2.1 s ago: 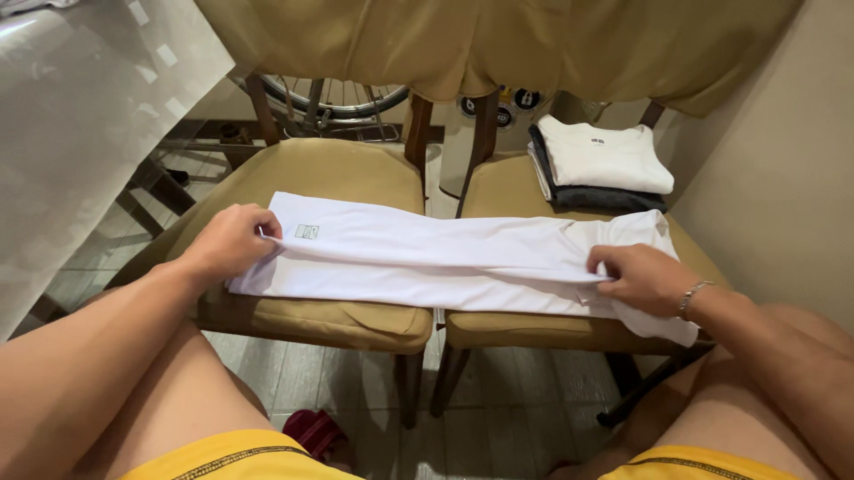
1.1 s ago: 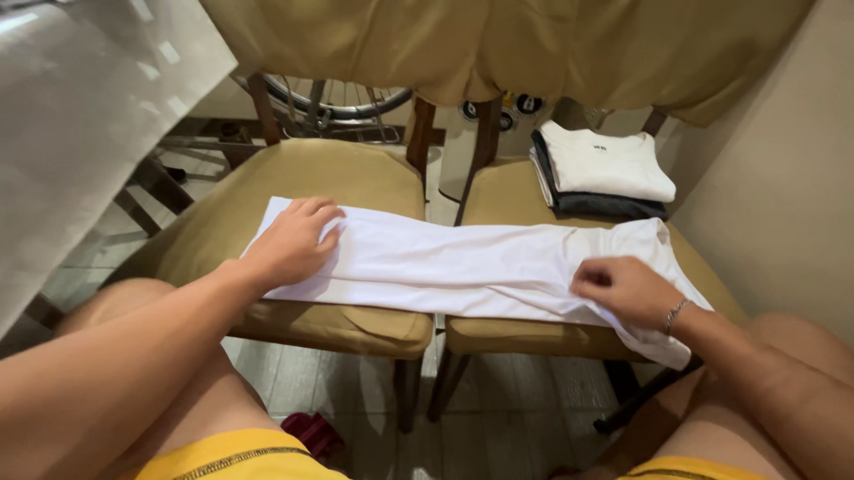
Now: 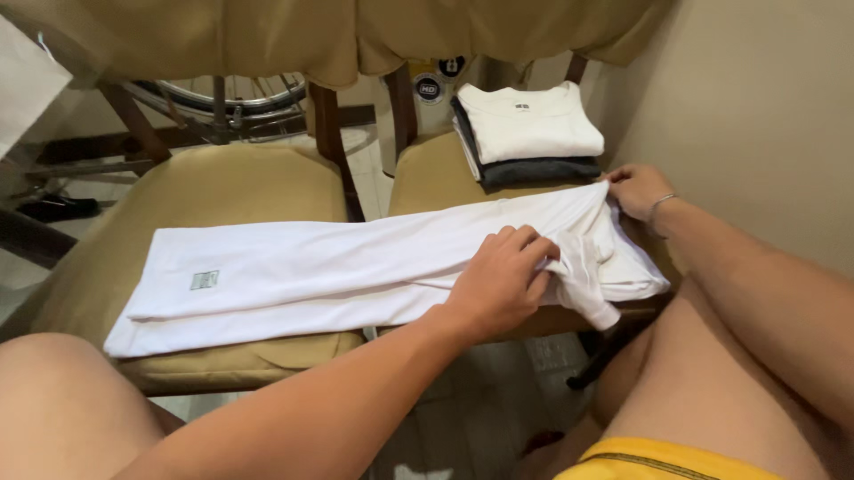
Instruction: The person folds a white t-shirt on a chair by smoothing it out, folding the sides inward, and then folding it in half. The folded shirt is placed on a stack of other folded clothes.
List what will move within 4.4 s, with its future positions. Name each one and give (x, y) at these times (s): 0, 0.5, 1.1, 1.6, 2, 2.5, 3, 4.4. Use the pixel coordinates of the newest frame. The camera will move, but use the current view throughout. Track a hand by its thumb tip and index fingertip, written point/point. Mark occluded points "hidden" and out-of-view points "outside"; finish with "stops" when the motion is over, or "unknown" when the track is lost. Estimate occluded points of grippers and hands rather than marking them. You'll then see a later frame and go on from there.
white t-shirt with a hem label: (407, 269) (410, 268) (415, 268) (412, 266) (405, 262) (393, 261) stops
left hand: (548, 275)/(557, 258) (564, 282)/(565, 265) (652, 349)/(662, 334) (536, 233)/(544, 206) (527, 241)/(506, 201) (491, 236)/(469, 201) (507, 231)/(497, 197) (329, 217)/(330, 219)
right hand: (608, 184)/(606, 185) (616, 174)/(619, 185) (611, 176)/(604, 187) (606, 182)/(612, 189) (615, 179)/(621, 191) (515, 216)/(541, 191) (511, 220)/(531, 187) (485, 240)/(505, 201)

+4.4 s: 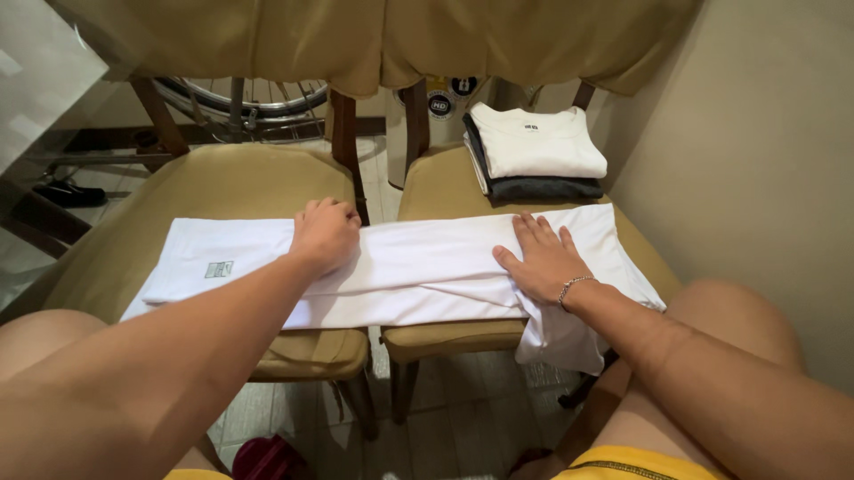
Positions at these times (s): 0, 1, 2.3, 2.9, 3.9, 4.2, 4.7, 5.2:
left hand: (353, 219)/(353, 222) (271, 239)/(258, 215) (521, 356)/(549, 339) (565, 257)/(572, 259) (532, 205)/(530, 222) (522, 211)/(514, 224) (550, 242)/(555, 224) (551, 257)/(528, 218)
right hand: (502, 253)/(522, 216) (436, 291)/(441, 245) (569, 286)/(567, 284) (616, 231)/(588, 268) (597, 195)/(597, 203) (605, 216)/(606, 222) (569, 222)/(574, 199) (585, 229)/(604, 207)

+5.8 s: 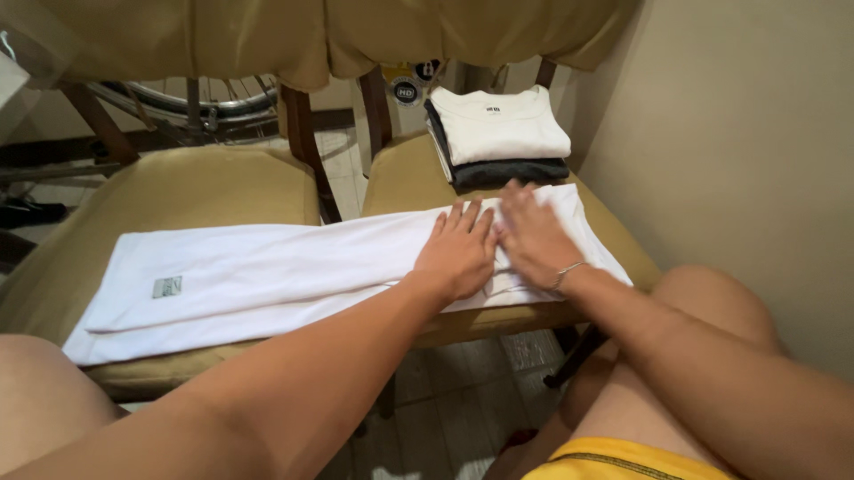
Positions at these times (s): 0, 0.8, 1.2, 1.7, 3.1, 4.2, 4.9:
white t-shirt with a hem label: (363, 269) (358, 265) (364, 267) (358, 272) (349, 277) (346, 282) (342, 283)
left hand: (495, 235)/(488, 207) (445, 241)/(422, 208) (353, 225)/(345, 208) (261, 248)/(240, 223) (191, 250)/(168, 220) (195, 262)/(172, 238) (139, 311)/(153, 283)
right hand: (501, 228)/(504, 192) (501, 237)/(513, 205) (462, 255)/(466, 216) (436, 279)/(434, 233) (436, 242)/(458, 197) (393, 285)/(395, 265) (371, 302)/(373, 290)

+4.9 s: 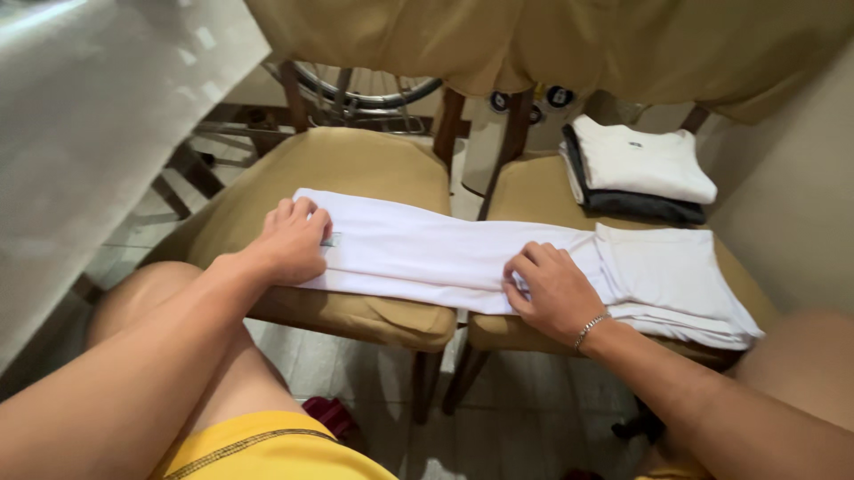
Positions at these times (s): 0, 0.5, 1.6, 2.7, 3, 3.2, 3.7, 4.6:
left hand: (312, 253)/(325, 234) (293, 251)/(295, 244) (345, 219)/(334, 198) (367, 212)/(343, 192) (514, 246)/(510, 219) (595, 301)/(574, 284) (602, 295)/(589, 297) (561, 215)/(564, 207)
right hand: (510, 287)/(513, 278) (505, 277)/(511, 273) (516, 265)/(533, 233) (650, 251)/(665, 234) (625, 263)/(637, 237) (645, 261)/(638, 248) (730, 314)/(725, 308) (704, 261)/(710, 251)

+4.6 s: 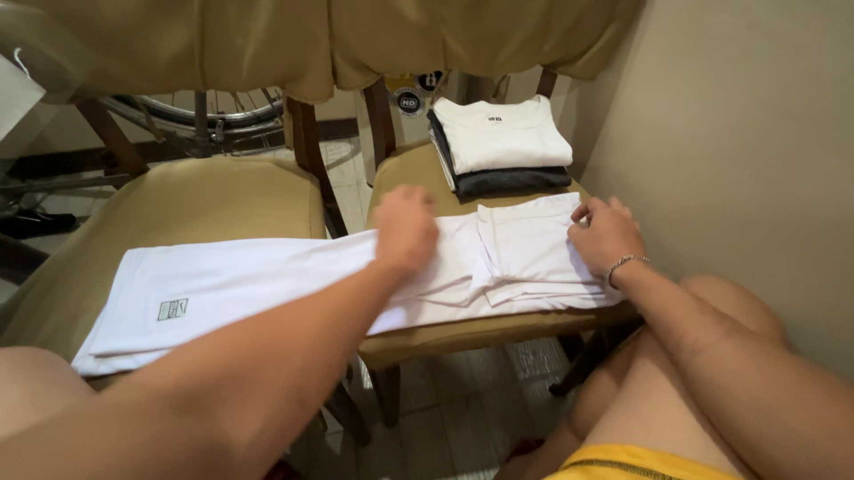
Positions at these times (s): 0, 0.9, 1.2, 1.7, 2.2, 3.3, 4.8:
white t-shirt with a hem label: (367, 277) (367, 278) (363, 275) (366, 273) (365, 273) (389, 282) (406, 284)
left hand: (425, 215)/(430, 205) (507, 238)/(490, 205) (514, 251)/(497, 216) (503, 245)/(495, 215) (501, 248)/(496, 218) (432, 239)/(420, 223) (414, 242)/(424, 224)
right hand: (575, 231)/(580, 219) (556, 209)/(570, 183) (544, 221)/(561, 198) (519, 232)/(531, 204) (508, 240)/(512, 216) (487, 260)/(503, 223) (457, 273)/(460, 268)

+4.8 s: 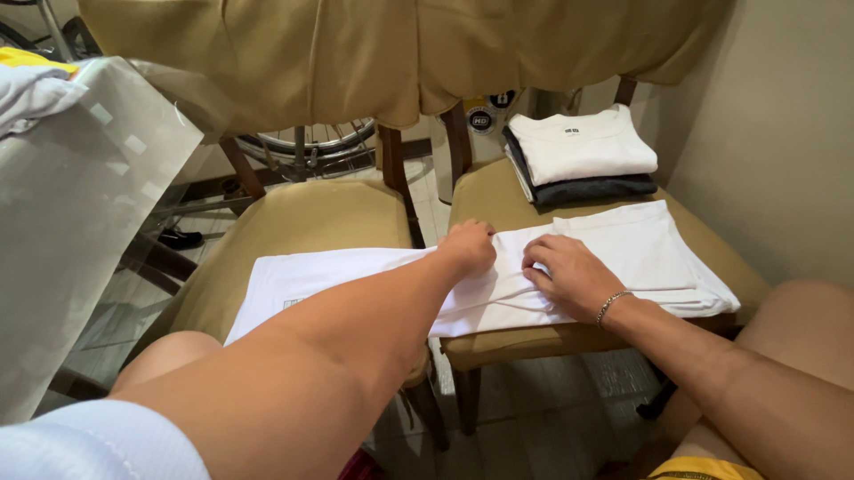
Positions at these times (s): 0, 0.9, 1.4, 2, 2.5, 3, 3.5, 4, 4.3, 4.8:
white t-shirt with a hem label: (478, 285) (477, 282) (481, 283) (468, 276) (468, 284) (449, 279) (455, 274) (438, 280) (443, 282) (439, 287)
left hand: (484, 247)/(493, 231) (480, 245)/(493, 232) (482, 246)/(493, 231) (474, 236)/(479, 232) (477, 237)/(480, 235) (545, 243)/(531, 220) (579, 231)/(567, 205) (577, 246)/(562, 216) (544, 247)/(521, 217) (333, 268)/(322, 248)
right hand: (527, 273)/(530, 269) (527, 264)/(526, 241) (529, 264)/(528, 248) (541, 246)/(543, 236) (562, 240)/(570, 215) (574, 243)/(586, 217) (597, 242)/(608, 213) (632, 239)/(643, 209) (618, 250)/(636, 225) (507, 303)/(499, 279)

